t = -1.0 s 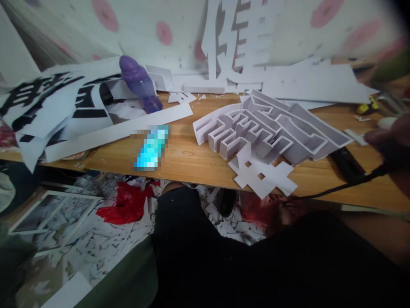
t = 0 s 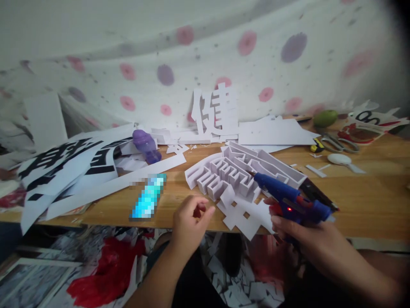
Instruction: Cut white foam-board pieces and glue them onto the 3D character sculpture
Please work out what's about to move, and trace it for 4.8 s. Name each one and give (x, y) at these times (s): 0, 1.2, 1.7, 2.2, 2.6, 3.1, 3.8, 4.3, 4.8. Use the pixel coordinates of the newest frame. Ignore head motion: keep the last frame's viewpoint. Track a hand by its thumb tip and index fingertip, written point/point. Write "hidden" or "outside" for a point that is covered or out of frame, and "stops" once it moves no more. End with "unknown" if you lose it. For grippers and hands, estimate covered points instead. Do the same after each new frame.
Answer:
blue hot glue gun: (293, 200) (314, 201) (312, 203) (314, 203) (318, 198) outside (400, 203) (391, 210) (391, 210)
black utility knife: (317, 193) (317, 193) (317, 193) (317, 193) (317, 193) (317, 193) (317, 193) (319, 187) (274, 225)
small white foam-board rectangle: (227, 196) (222, 194) (224, 198) (225, 198) (221, 194) (221, 192) (220, 194) (210, 207) (240, 249)
left hand: (212, 205)/(208, 201) (216, 198)/(215, 195) (216, 197)/(214, 196) (215, 197)/(214, 194) (215, 197)/(212, 196) (215, 197)/(211, 194) (214, 198)/(213, 199) (204, 211)/(202, 212) (238, 258)/(232, 261)
right hand: (271, 215)/(268, 203) (291, 216)/(284, 209) (289, 217)/(286, 213) (294, 219)/(287, 213) (299, 213)/(293, 206) (404, 204)/(401, 196) (356, 196)/(341, 191) (314, 187)/(313, 183) (257, 235)/(254, 227)

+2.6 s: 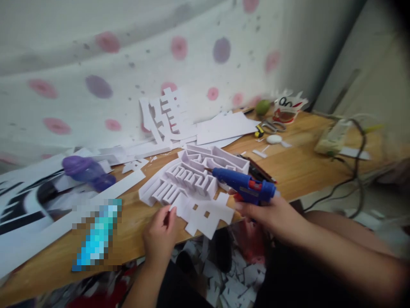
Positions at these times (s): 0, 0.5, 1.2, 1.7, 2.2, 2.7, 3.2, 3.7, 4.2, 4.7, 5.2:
blue hot glue gun: (245, 185) (316, 157) (310, 167) (305, 176) stops
black utility knife: (258, 173) (258, 173) (258, 173) (262, 170) (204, 229) (222, 233) outside outside outside (208, 302) outside
small white foam-board rectangle: (180, 204) (180, 202) (175, 206) (155, 228) (176, 269) (195, 293) (180, 301) outside outside outside outside
left hand: (175, 209)/(173, 208) (175, 209)/(173, 207) (170, 212)/(171, 212) (152, 233)/(154, 234) (185, 273)/(181, 279) outside/(194, 252) outside/(186, 255) outside/(187, 278) outside/(180, 288) outside outside
right hand: (235, 204)/(234, 197) (314, 166)/(312, 160) (285, 170)/(277, 168) (259, 171)/(258, 167) (189, 245)/(196, 234) (210, 259)/(208, 227) outside/(230, 299) outside/(236, 306) outside/(232, 305) outside/(220, 297) outside

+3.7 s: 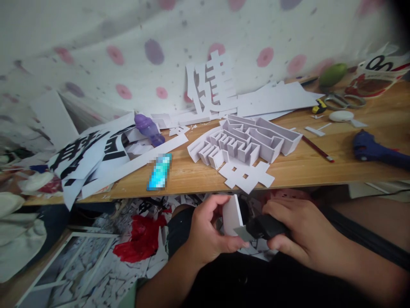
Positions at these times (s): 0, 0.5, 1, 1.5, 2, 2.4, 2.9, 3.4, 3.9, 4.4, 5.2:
black utility knife: (263, 228) (258, 228) (252, 217) (247, 234) (246, 228) (243, 212) (241, 209) (246, 212) (244, 210) (244, 222) (234, 215)
small white foam-board rectangle: (233, 216) (228, 222) (221, 234) (218, 238) (219, 242) (216, 248) (216, 224) (223, 227) (218, 223) (214, 224) (204, 235)
left hand: (250, 249)/(233, 202) (246, 249)/(227, 207) (239, 260)/(221, 220) (237, 265)/(219, 222) (237, 271)/(221, 224) (237, 280)/(218, 230) (225, 229)/(210, 209) (222, 240)/(232, 225) (221, 247)/(222, 211) (224, 250)/(213, 211) (216, 258)/(207, 223)
right hand: (269, 246)/(271, 230) (262, 248)/(265, 229) (250, 232)/(255, 223) (248, 253)/(252, 234) (246, 247)/(249, 230) (238, 223)/(246, 217) (225, 235)/(233, 229) (235, 228)/(241, 228) (245, 221)/(235, 213) (244, 233)/(252, 228) (232, 220)/(238, 224)

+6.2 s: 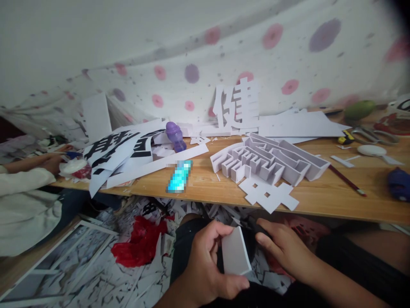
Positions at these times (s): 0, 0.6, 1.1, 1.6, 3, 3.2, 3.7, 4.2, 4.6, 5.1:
black utility knife: (259, 230) (262, 245) (261, 228) (265, 228) (264, 241) (263, 241) (263, 228) (269, 228) (270, 230) (278, 234)
small white foam-board rectangle: (235, 252) (234, 248) (232, 251) (238, 240) (237, 248) (236, 248) (238, 252) (239, 238) (247, 247) (247, 237)
left hand: (249, 291)/(233, 240) (249, 287)/(233, 236) (246, 279)/(229, 233) (245, 252)/(231, 228) (244, 273)/(240, 229) (244, 277)/(239, 229) (243, 293)/(238, 232) (248, 252)/(234, 221) (233, 220)/(247, 237) (253, 257)/(244, 218)
right hand: (254, 233)/(261, 241) (266, 259)/(265, 256) (256, 229)/(258, 239) (249, 242)/(257, 244) (267, 252)/(269, 254) (263, 251)/(263, 253) (255, 230)/(262, 239) (253, 245)/(257, 246) (259, 244)/(269, 245) (275, 246)/(274, 240)

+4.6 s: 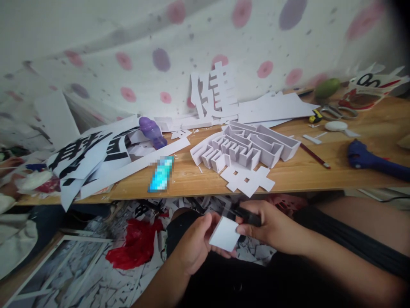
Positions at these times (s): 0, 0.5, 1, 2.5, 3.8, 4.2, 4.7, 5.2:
black utility knife: (245, 215) (252, 217) (250, 231) (247, 211) (251, 198) (250, 232) (249, 227) (245, 223)
small white foam-board rectangle: (225, 234) (224, 226) (223, 229) (202, 222) (235, 231) (222, 232) (225, 238) (220, 245)
left hand: (210, 211)/(226, 225) (228, 244)/(221, 207) (233, 252)/(223, 211) (186, 214)/(204, 199) (242, 252)/(232, 215) (232, 262)/(226, 216) (233, 273)/(227, 222) (229, 287)/(220, 230)
right hand: (235, 230)/(245, 229) (248, 230)/(250, 222) (247, 248)/(255, 236) (236, 217)/(238, 221) (238, 210)/(243, 217) (251, 249)/(256, 238) (246, 243)/(255, 233) (238, 232)/(250, 228)

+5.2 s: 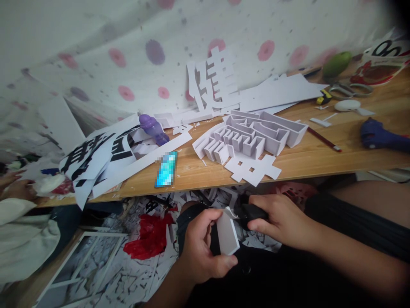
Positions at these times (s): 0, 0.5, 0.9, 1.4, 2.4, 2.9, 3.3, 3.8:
black utility knife: (252, 212) (252, 224) (251, 212) (251, 207) (254, 215) (256, 214) (252, 206) (253, 221)
small white foam-board rectangle: (227, 234) (227, 234) (233, 243) (226, 219) (227, 216) (228, 222) (226, 230) (225, 227)
left hand: (238, 273)/(227, 219) (236, 266)/(225, 217) (243, 283)/(231, 223) (233, 231)/(217, 206) (238, 241)/(224, 200) (239, 249)/(227, 204) (237, 261)/(226, 209) (236, 258)/(225, 208)
right hand: (245, 221)/(257, 217) (251, 242)/(258, 229) (248, 225)/(257, 218) (238, 231)/(245, 224) (249, 227)/(255, 221) (251, 225)/(257, 217) (248, 213)/(258, 212) (252, 237)/(256, 225)

